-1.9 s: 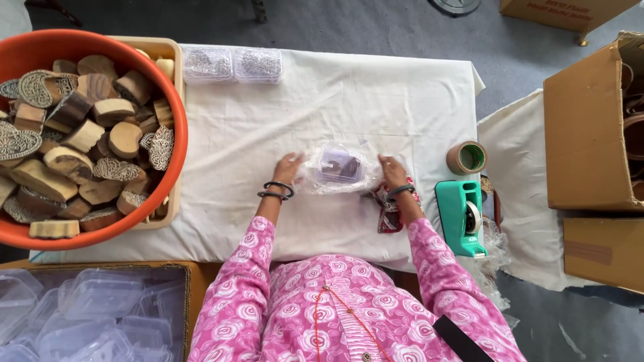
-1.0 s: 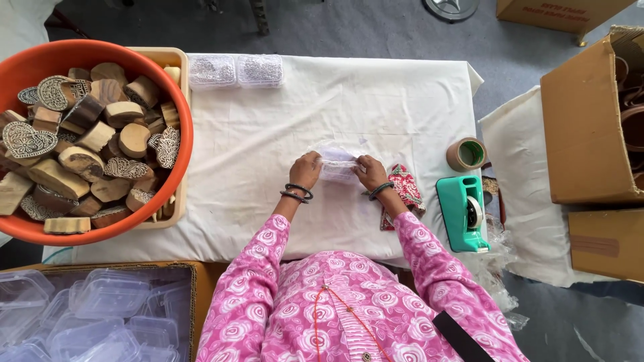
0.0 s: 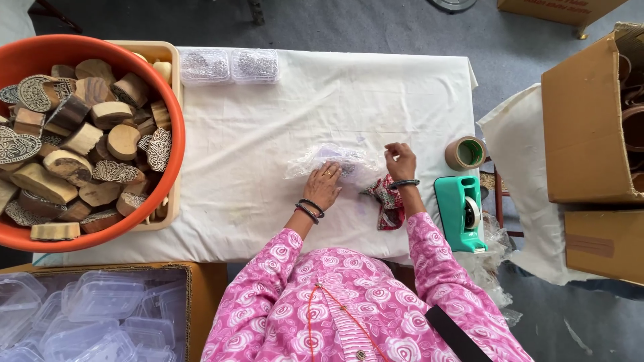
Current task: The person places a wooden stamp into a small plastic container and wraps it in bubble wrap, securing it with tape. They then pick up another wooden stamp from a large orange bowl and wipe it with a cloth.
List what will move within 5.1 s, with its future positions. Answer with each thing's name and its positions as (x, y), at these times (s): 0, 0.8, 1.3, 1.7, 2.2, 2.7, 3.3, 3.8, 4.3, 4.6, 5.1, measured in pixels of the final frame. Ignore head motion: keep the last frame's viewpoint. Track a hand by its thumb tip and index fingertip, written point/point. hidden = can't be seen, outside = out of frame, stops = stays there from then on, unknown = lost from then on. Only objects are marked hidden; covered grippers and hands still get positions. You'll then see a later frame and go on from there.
left hand: (341, 189)/(340, 167) (351, 196)/(352, 169) (346, 197)/(348, 166) (345, 198)/(345, 168) (340, 192)/(340, 169) (315, 164)/(318, 154) (323, 176)/(334, 156) (322, 174)/(327, 164) (324, 175)/(328, 170) (294, 163)/(280, 148) (300, 160)/(312, 144)
right hand: (382, 154)/(382, 147) (372, 156)/(372, 143) (348, 159)/(346, 154) (340, 152)/(339, 145) (341, 171)/(335, 160) (333, 181)/(330, 161) (334, 181)/(330, 163) (344, 168)/(349, 150) (335, 184)/(330, 157) stops

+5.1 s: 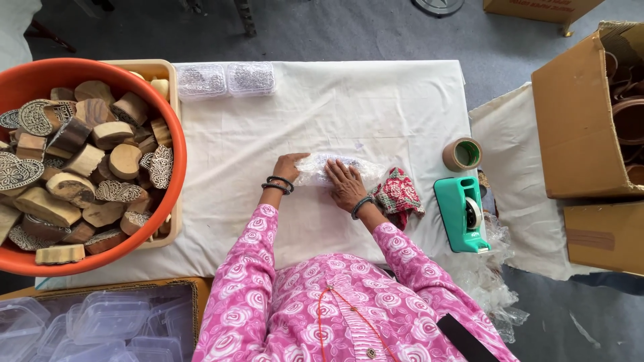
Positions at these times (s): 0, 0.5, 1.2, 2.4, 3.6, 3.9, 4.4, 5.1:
left hand: (297, 169)/(309, 153) (267, 157)/(263, 144) (313, 183)/(314, 172) (326, 179)/(340, 161) (331, 179)/(341, 168) (334, 179)/(341, 169) (330, 179)/(340, 168) (336, 187)/(338, 170)
right hand: (332, 193)/(326, 165) (332, 193)/(327, 165) (332, 192)/(325, 166) (365, 180)/(359, 171) (392, 175)/(393, 167) (352, 170)/(362, 159) (360, 177)/(370, 162) (351, 193)/(347, 169)

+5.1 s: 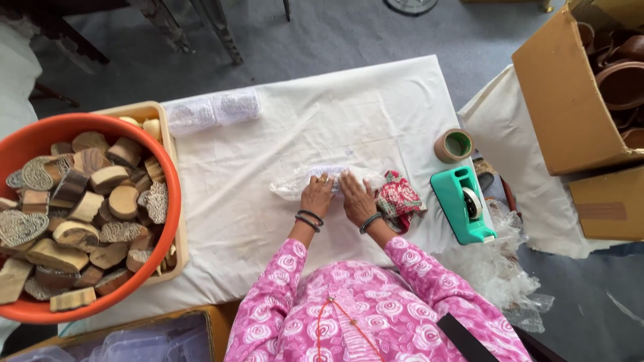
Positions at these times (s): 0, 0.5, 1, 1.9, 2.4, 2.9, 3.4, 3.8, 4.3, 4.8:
strip of clear tape: hidden hidden hidden (487, 238) (489, 246) (468, 252) (337, 178) (337, 177) (334, 179) hidden
right hand: (349, 199)/(341, 176) (352, 208)/(344, 186) (498, 223)/(500, 224) (488, 237)/(489, 241) (485, 246)/(486, 247) (465, 251)/(467, 253) (336, 176)/(339, 179) (340, 176)/(342, 175) (335, 179)/(348, 182) (347, 177)/(356, 179)

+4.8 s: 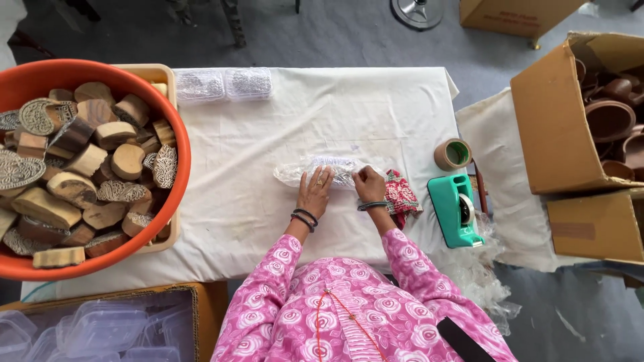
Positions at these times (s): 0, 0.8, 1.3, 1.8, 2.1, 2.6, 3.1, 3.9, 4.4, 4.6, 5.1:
small plastic container in bubble wrap: (330, 171) (335, 175) (336, 171) (341, 173) (340, 173) (340, 177) (344, 179) (349, 173) (342, 174) stops
left hand: (328, 196)/(333, 172) (313, 173)/(310, 183) (310, 162)/(303, 161) (311, 164)/(311, 154) (309, 162)/(310, 154) (301, 165)/(302, 157) (304, 168)/(306, 160) (340, 191)/(326, 163) (315, 181)/(310, 161) (333, 190)/(329, 168) (339, 192)/(336, 167)
right hand: (352, 173)/(360, 175) (322, 168)/(319, 160) (318, 168)/(317, 163) (318, 170)/(321, 159) (317, 182)/(322, 163) (317, 189)/(319, 169) (321, 182)/(320, 179) (329, 166)/(337, 155) (343, 169)/(344, 169) (342, 169)/(343, 169) (345, 182)/(341, 166)

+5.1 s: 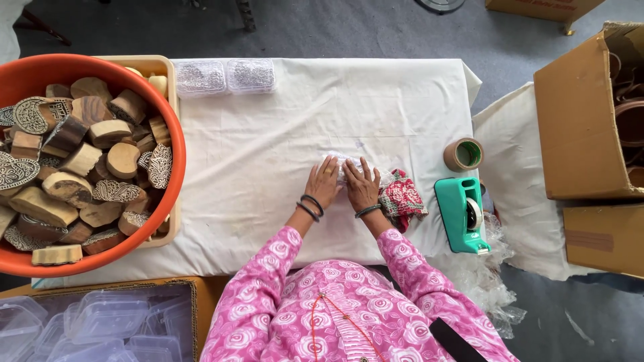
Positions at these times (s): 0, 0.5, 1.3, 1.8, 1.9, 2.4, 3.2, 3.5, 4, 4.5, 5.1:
small plastic container in bubble wrap: (346, 169) (345, 174) (335, 166) (333, 165) (332, 165) (323, 166) stops
left hand: (341, 187)/(339, 163) (338, 191)/(341, 159) (326, 181)/(329, 161) (338, 193)/(342, 163) (338, 193)/(342, 163) (336, 195)/(341, 162) (327, 183)/(332, 157) (323, 180)/(330, 157) (320, 171)/(321, 154) (322, 177)/(312, 157) (333, 175)/(324, 154)
right hand: (348, 178)/(344, 162) (354, 195)/(361, 161) (351, 189)/(340, 169) (374, 158)/(382, 151) (364, 158)/(378, 151) (350, 158)/(353, 156) (333, 175)/(332, 163) (354, 167)/(350, 154) (333, 175)/(333, 157) stops

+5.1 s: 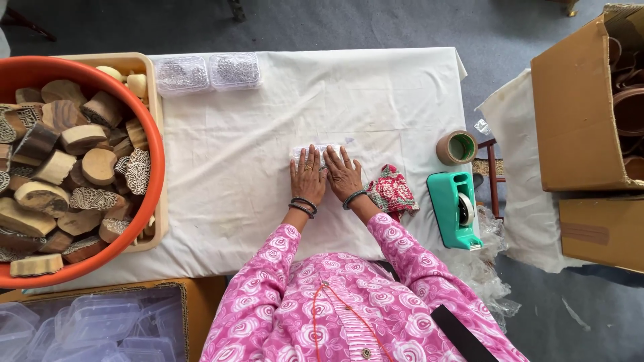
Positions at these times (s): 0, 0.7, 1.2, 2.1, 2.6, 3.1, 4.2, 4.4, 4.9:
left hand: (326, 169)/(317, 148) (330, 180)/(319, 157) (325, 181)/(318, 156) (325, 182)/(320, 154) (320, 182)/(319, 155) (317, 179)/(318, 152) (323, 188)/(316, 158) (324, 191)/(319, 160) (318, 192)/(317, 164)
right hand: (325, 170)/(325, 150) (331, 176)/(323, 156) (333, 161)/(340, 143) (326, 154)/(326, 149) (320, 154)/(312, 147) (316, 151)/(322, 138) (326, 169)/(319, 155) (332, 167)/(322, 156) (404, 203)/(404, 197)

